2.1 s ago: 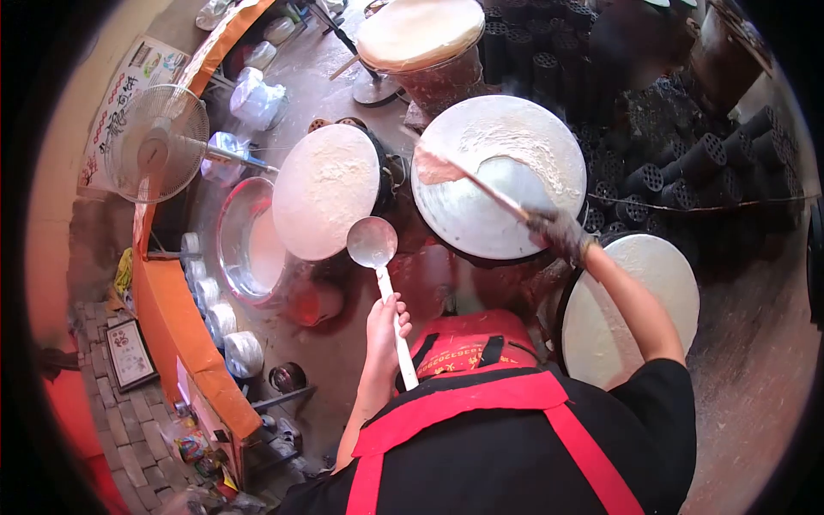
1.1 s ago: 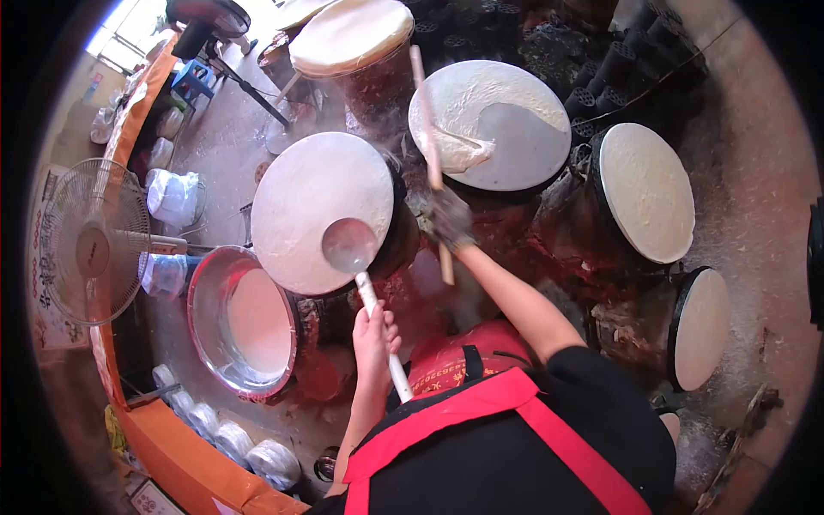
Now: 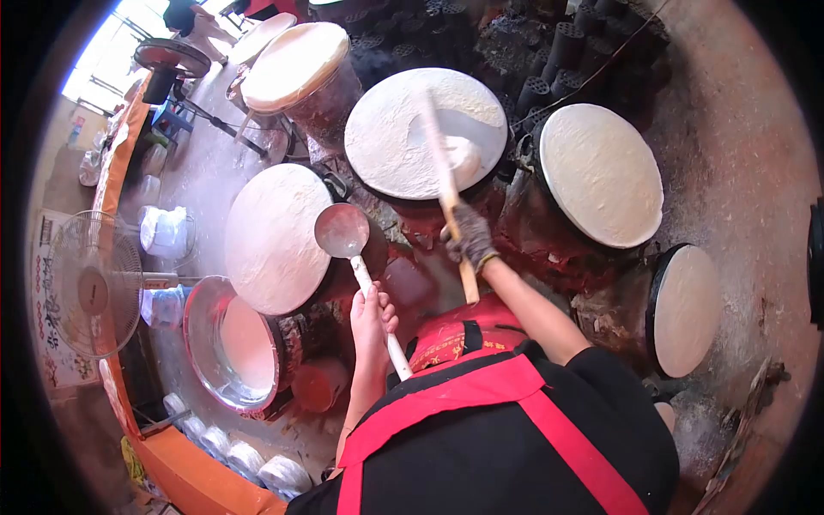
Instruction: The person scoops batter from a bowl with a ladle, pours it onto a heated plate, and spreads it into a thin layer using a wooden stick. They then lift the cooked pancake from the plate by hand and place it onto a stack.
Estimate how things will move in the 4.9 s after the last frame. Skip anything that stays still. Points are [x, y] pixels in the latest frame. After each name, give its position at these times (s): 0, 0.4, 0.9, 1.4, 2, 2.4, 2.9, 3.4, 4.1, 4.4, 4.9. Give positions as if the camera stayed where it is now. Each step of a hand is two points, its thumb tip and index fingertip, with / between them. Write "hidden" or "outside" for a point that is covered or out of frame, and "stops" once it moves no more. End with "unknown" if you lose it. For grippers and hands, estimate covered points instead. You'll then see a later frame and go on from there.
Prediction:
metal ladle with white handle: [362, 273] [403, 241] [402, 231] [383, 241] [374, 263] [372, 245] [396, 197] [359, 273] [408, 262] [455, 219] [458, 188]
long flat wooden stick: [447, 193] [492, 178] [477, 146] [453, 159] [450, 165] [450, 179] [431, 213] [420, 213] [516, 134] [523, 135] [740, 115]
thin round pancake: [601, 175] [601, 175] [601, 175] [601, 175] [601, 175] [601, 175] [601, 175] [601, 175] [601, 175] [603, 172] [690, 146]
left hand: [371, 287]/[377, 286] [414, 253]/[417, 253] [411, 245]/[415, 241] [389, 256]/[395, 254] [383, 275]/[386, 273] [381, 253]/[384, 251] [407, 192]/[405, 196] [366, 271]/[367, 275] [409, 266]/[419, 263] [451, 225]/[466, 218] [449, 194]/[465, 187]
right hand: [461, 215]/[454, 218] [507, 199]/[497, 202] [484, 161]/[479, 163] [460, 179]/[458, 168] [461, 188]/[464, 177] [483, 213]/[481, 198] [452, 250]/[449, 231] [456, 256]/[462, 235] [546, 187]/[561, 156] [568, 186]/[572, 179] [710, 133]/[704, 127]

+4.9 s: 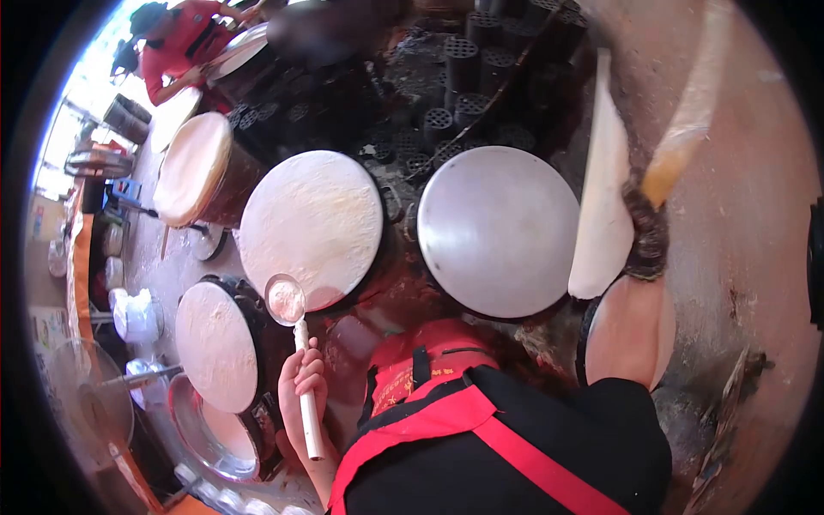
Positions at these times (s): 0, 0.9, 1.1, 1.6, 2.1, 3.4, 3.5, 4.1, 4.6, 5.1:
metal ladle with white handle: [303, 345] [194, 439] [194, 441] [198, 443] [215, 459] [193, 419] [192, 412] [201, 421] [158, 480] [184, 498]
long flat wooden stick: [676, 148] [153, 107] [212, 122] [218, 148] [180, 416] [209, 430] [210, 427] [214, 425] [182, 453] [203, 468]
thin round pancake: [601, 193] [133, 158] [181, 160] [191, 165] stops
left hand: [297, 353]/[308, 343] [195, 439]/[196, 433] [195, 442]/[195, 436] [198, 446]/[197, 438] [214, 455]/[216, 457] [199, 426]/[196, 425] [197, 420]/[196, 419] [202, 420]/[203, 421] [156, 477]/[156, 475] [180, 493]/[182, 493]
right hand: [621, 190]/[615, 176] [146, 131]/[147, 134] [203, 146]/[211, 145] [220, 164]/[221, 170] [175, 416]/[181, 410] [215, 445]/[217, 434] [214, 439]/[218, 431] [221, 435]/[220, 425] [199, 451]/[188, 446] [228, 462]/[212, 465]

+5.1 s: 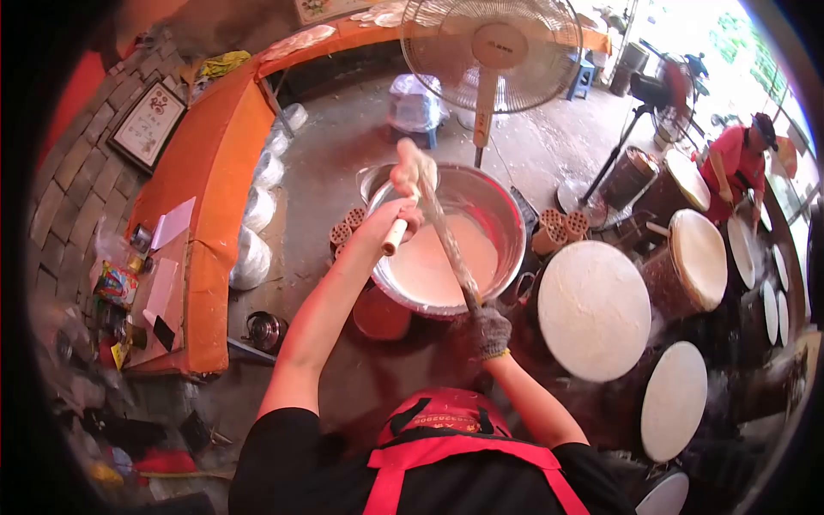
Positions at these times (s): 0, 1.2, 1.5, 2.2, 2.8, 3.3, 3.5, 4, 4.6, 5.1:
metal ladle with white handle: [404, 202] outside outside outside [667, 507] [659, 501] [659, 503] outside outside outside
long flat wooden stick: [453, 257] outside outside outside outside outside outside outside stops
left hand: [415, 199]/[416, 204] outside outside outside [657, 514]/[652, 513] [649, 509]/[641, 513] [648, 514]/outside outside outside outside
right hand: [478, 315]/[473, 286] outside outside outside outside outside outside outside outside outside

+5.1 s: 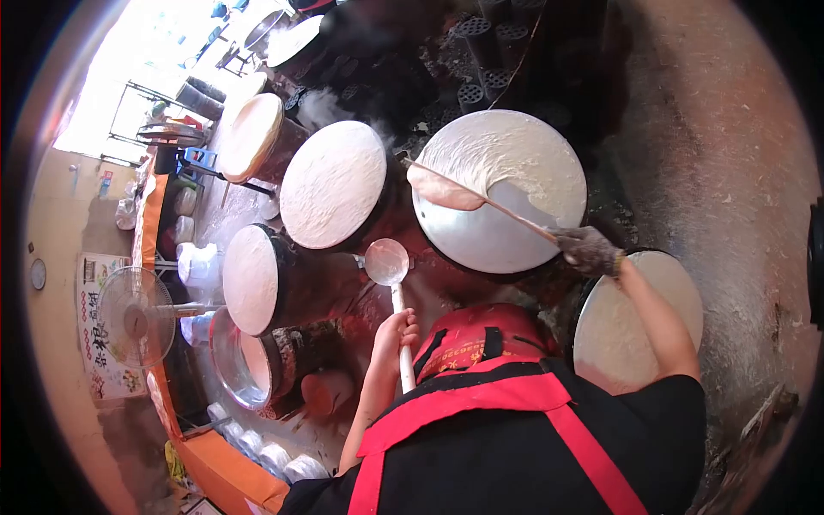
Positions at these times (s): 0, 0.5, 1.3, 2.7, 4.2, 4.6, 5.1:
metal ladle with white handle: [398, 303] [402, 301] [303, 308] [377, 327] [404, 268] [417, 266] [347, 301]
long flat wooden stick: [502, 210] [545, 258] [395, 192] [520, 271] [514, 301] [475, 289] [479, 305]
left hand: [407, 311]/[410, 310] [409, 311]/[410, 314] [308, 324]/[309, 324] [381, 342]/[385, 342] [410, 278]/[410, 282] [432, 266]/[431, 270] [350, 297]/[351, 306]
right hand: [564, 252]/[551, 239] [573, 288]/[567, 274] [391, 207]/[387, 210] [525, 312]/[528, 295] [504, 333]/[519, 317] [479, 324]/[479, 314] [458, 342]/[476, 328]

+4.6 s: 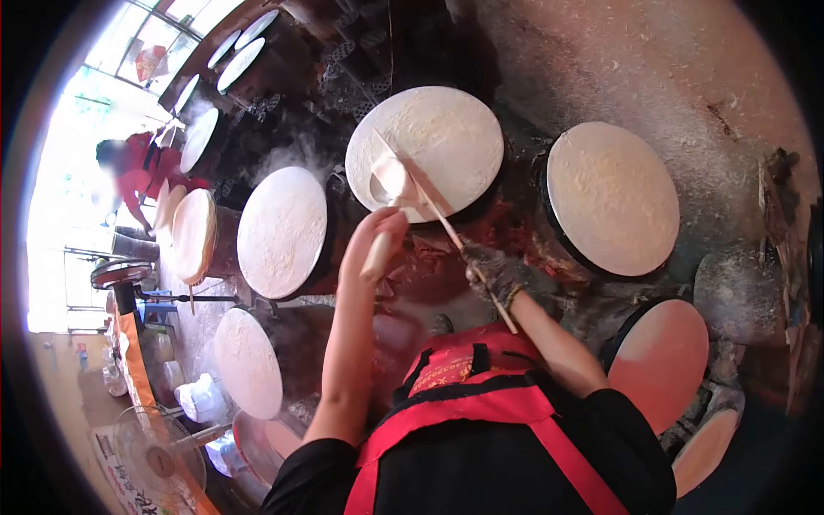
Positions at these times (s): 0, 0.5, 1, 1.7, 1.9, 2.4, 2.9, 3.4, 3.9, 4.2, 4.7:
metal ladle with white handle: [384, 221] [336, 282] [334, 310] [436, 391] [437, 453] [582, 514] [626, 500] [692, 439] outside outside outside
long flat wooden stick: [448, 229] [458, 233] [465, 311] [510, 371] [595, 447] [624, 476] [647, 496] [661, 508] outside outside outside
thin round pancake: hidden hidden [569, 512] [569, 512] [569, 512] outside [682, 513] [695, 457] stops
left hand: [397, 215]/[397, 218] [336, 278]/[342, 284] [337, 313]/[339, 317] [428, 393]/[437, 398] [434, 449]/[447, 460] [579, 511]/outside [625, 502]/[622, 502] [689, 445]/[684, 445] outside outside outside
right hand: [470, 257]/[464, 251] [460, 279]/[468, 258] [468, 361]/[455, 371] [507, 412]/[521, 395] [557, 471]/[560, 468] [583, 505]/[579, 508] unknown

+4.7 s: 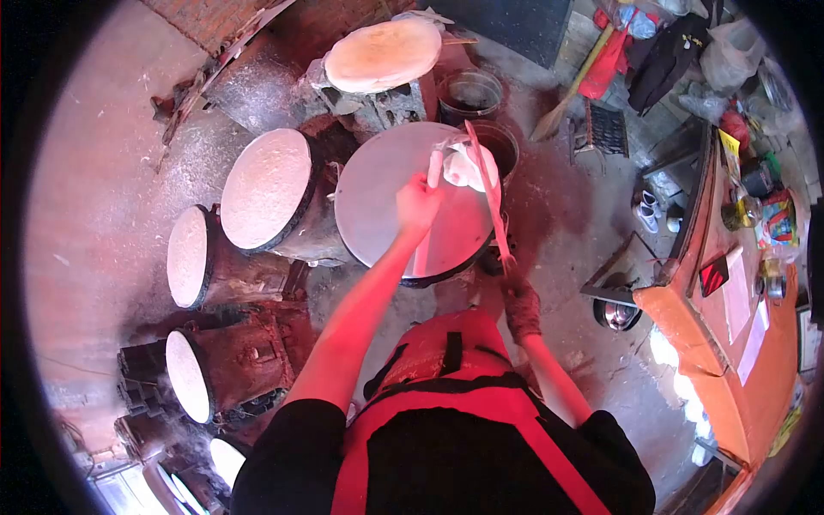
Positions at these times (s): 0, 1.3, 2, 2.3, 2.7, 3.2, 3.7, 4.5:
metal ladle with white handle: [435, 180] [303, 332] [356, 350] [370, 361] [364, 363] [376, 376] [350, 346] [302, 400]
long flat wooden stick: [494, 216] [428, 218] [425, 210] [470, 186] [452, 189] [424, 197] [436, 254] [362, 279]
left hand: [435, 191]/[427, 185] [320, 334]/[321, 337] [366, 338]/[371, 342] [378, 347]/[383, 339] [374, 354]/[378, 344] [385, 364]/[389, 356] [361, 346]/[371, 338] [311, 403]/[317, 394]
right hand: [502, 282]/[510, 258] [426, 243]/[438, 229] [445, 235]/[444, 222] [478, 208]/[472, 200] [477, 208]/[464, 197] [463, 210]/[453, 204] [494, 290]/[487, 282] [360, 298]/[360, 293]

